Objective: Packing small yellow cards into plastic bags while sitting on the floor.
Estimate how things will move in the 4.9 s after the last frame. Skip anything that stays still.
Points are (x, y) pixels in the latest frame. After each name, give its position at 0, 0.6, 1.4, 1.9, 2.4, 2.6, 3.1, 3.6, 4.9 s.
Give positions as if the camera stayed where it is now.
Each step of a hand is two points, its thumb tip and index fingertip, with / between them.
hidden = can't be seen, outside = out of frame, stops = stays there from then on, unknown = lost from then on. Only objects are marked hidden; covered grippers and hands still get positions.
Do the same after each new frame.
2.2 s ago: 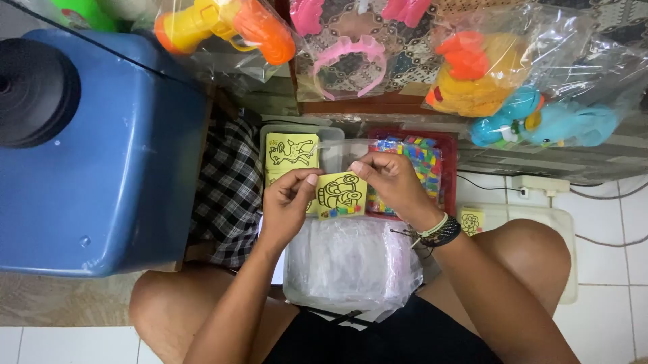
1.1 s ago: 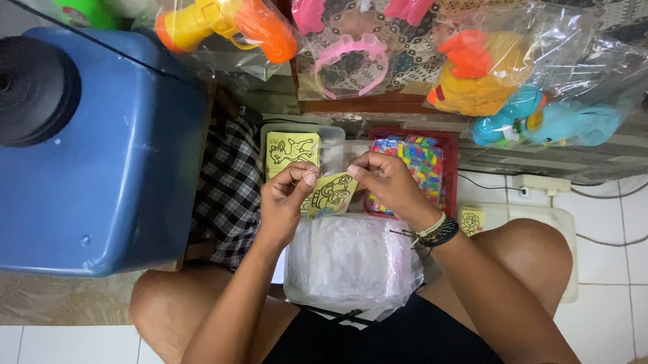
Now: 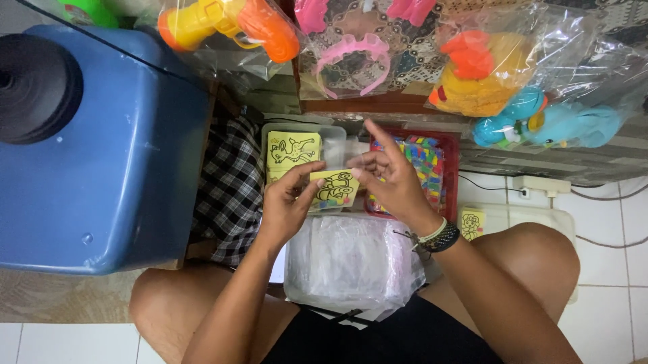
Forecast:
bagged yellow vehicle card with color strip: (332, 189) (338, 193) (341, 178) (343, 174) (350, 169) (376, 162) outside (545, 283) (477, 240)
left hand: (324, 182)/(326, 162) (320, 183)/(320, 186) (320, 185)/(319, 186) (330, 192)/(325, 189) (330, 190)/(328, 187) (333, 200)/(333, 194) (335, 256)/(341, 250) (315, 264)/(312, 242) (332, 271)/(334, 262)
right hand: (354, 173)/(370, 121) (353, 178)/(353, 176) (355, 175)/(355, 166) (358, 168)/(361, 164) (364, 163)/(366, 161) (385, 158)/(392, 154) outside (528, 286)/(532, 286) (466, 243)/(475, 232)

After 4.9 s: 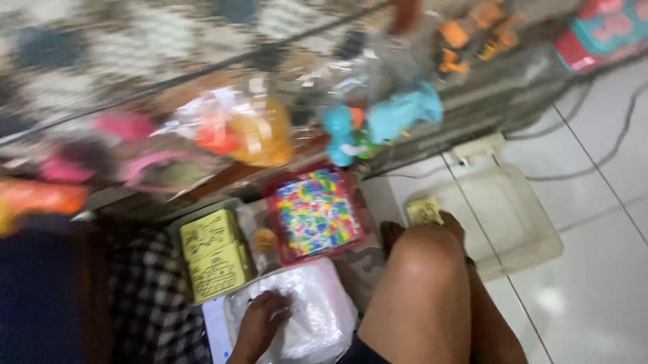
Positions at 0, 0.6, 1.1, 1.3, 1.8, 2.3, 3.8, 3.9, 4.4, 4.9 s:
small clear plastic bag: hidden hidden (247, 284) (231, 283) (237, 293) (244, 288) (229, 292) (225, 292) (216, 264) (168, 268)
left hand: (289, 316)/(289, 306) (250, 334)/(257, 322) (206, 312)/(201, 301) (200, 308)/(191, 296) (246, 310)/(247, 296) (242, 296)/(246, 288) (253, 304)/(235, 271) (243, 297)/(234, 265) (180, 280)/(179, 272) (175, 279)/(174, 269)
right hand: (430, 221)/(436, 204) (307, 216)/(295, 193) (244, 285)/(239, 279) (247, 254)/(245, 253) (236, 297)/(236, 292) (237, 282)/(233, 280) (214, 295)/(229, 289) (212, 306)/(217, 294) (252, 242)/(246, 234) (299, 227)/(293, 212)

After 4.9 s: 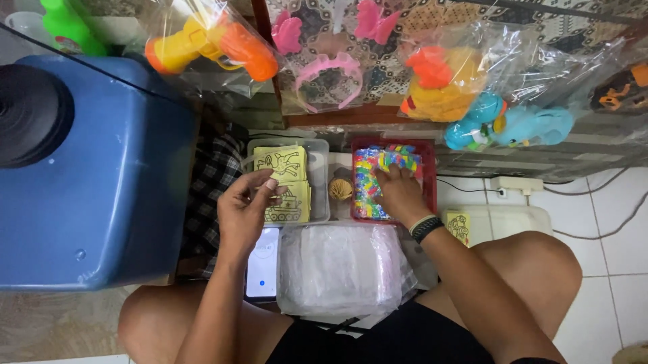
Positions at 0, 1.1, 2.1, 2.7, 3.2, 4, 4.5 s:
yellow deer card: (280, 163) (280, 163) (289, 163) (336, 183) (373, 156) (341, 168) (342, 171)
small clear plastic bag: (278, 172) (264, 165) (266, 161) (277, 167) (319, 194) (330, 204) (330, 205)
left hand: (282, 185)/(281, 176) (261, 177)/(259, 168) (258, 176)/(259, 167) (270, 179)/(269, 171) (309, 196)/(305, 186) (324, 206)/(324, 196) (325, 208)/(324, 196)
right hand: (375, 193)/(374, 178) (293, 186)/(290, 171) (287, 183)/(302, 168) (364, 187)/(354, 183) (390, 161)/(406, 108) (355, 171)/(360, 134) (357, 172)/(361, 137)

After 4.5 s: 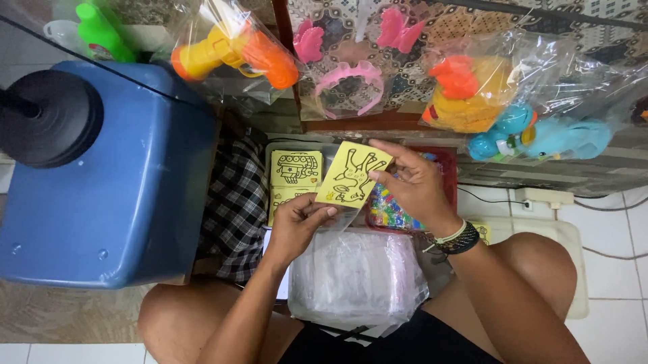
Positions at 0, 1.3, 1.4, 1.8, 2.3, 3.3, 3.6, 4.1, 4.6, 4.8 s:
yellow deer card: (353, 175) (339, 219) (341, 219) (325, 202) (323, 202) (345, 208) (342, 207) (342, 208) (340, 208) (337, 207)
small clear plastic bag: (341, 209) (336, 211) (337, 211) (317, 192) (318, 189) (339, 207) (338, 205) (338, 207) (337, 200) (336, 197)
multicolored paint strip: hidden hidden hidden hidden hidden (368, 185) (357, 192) (353, 198) (341, 206) (337, 203)
left hand: (336, 212)/(335, 200) (335, 223)/(333, 211) (337, 224)/(334, 213) (322, 206)/(313, 192) (323, 203)/(313, 193) (329, 213)/(329, 199) (329, 215)/(332, 201) (331, 219)/(331, 204) (336, 215)/(333, 204) (335, 212)/(331, 200)
right hand: (369, 176)/(374, 140) (372, 175)/(367, 167) (380, 165)/(380, 152) (399, 164)/(394, 152) (403, 196)/(397, 197) (374, 189)/(372, 182) (369, 191)/(368, 184) (364, 195)/(361, 190) (370, 175)/(363, 158) (363, 180)/(374, 145)

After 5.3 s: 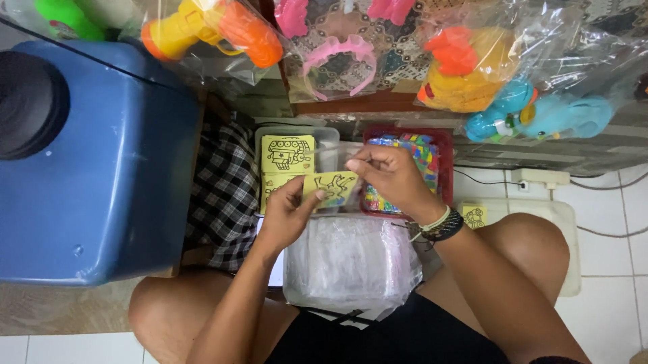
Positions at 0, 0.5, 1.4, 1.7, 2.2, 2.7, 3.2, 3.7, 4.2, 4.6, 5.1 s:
yellow deer card: (330, 189) (295, 176) (295, 177) (296, 178) (320, 184) (334, 195) (330, 194) (332, 193) (329, 200) (328, 195) (317, 195)
small clear plastic bag: (332, 179) (295, 164) (293, 166) (294, 166) (324, 175) (339, 190) (332, 187) (334, 183) (329, 194) (330, 182) (318, 187)
multicolored paint strip: (332, 201) (305, 197) (304, 197) (304, 197) hidden hidden hidden (334, 207) (332, 214) (328, 211) (317, 211)
thin wooden stick: hidden hidden hidden hidden (357, 157) (358, 178) hidden hidden hidden hidden hidden
left hand: (324, 196)/(324, 182) (291, 179)/(290, 177) (289, 182)/(289, 177) (292, 182)/(291, 176) (308, 189)/(310, 180) (320, 200)/(325, 190) (320, 199)/(323, 192) (324, 199)/(326, 187) (317, 186)/(322, 182) (314, 193)/(295, 152) (310, 187)/(311, 171)
right hand: (351, 165)/(350, 170) (345, 200)/(343, 185) (355, 194)/(354, 193) (354, 185)/(357, 186) (377, 154)/(375, 152) (373, 163)/(372, 168) (347, 176)/(336, 169) (353, 169)/(344, 167) (342, 176)/(337, 177) (345, 162)/(347, 178) (338, 186)/(334, 155)

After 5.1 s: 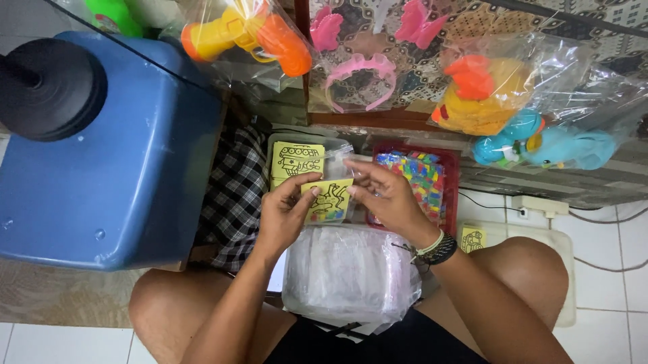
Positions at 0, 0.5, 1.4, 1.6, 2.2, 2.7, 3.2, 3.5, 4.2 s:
yellow deer card: (327, 200) (330, 204) (331, 198) (331, 194) (333, 187) (478, 190) (488, 304) (467, 276) (439, 241)
small clear plastic bag: (329, 192) (330, 204) (331, 198) (331, 194) (333, 187) (478, 190) (488, 304) (467, 276) (439, 241)
multicolored paint strip: (326, 215) (330, 220) (339, 217) (342, 214) (345, 207) (436, 277) (491, 320) (473, 290) hidden
left hand: (321, 192)/(324, 176) (321, 192)/(321, 186) (315, 192)/(313, 195) (315, 189)/(313, 190) (322, 193)/(317, 197) (346, 254)/(348, 248) (331, 266)/(334, 245) (321, 265)/(324, 248) (301, 273)/(301, 265)
right hand: (348, 193)/(347, 162) (356, 191)/(350, 182) (352, 186)/(354, 182) (354, 181)/(355, 177) (357, 180)/(358, 178) (534, 204)/(545, 195) (515, 320)/(519, 319) (491, 285)/(492, 283) (454, 253)/(473, 245)

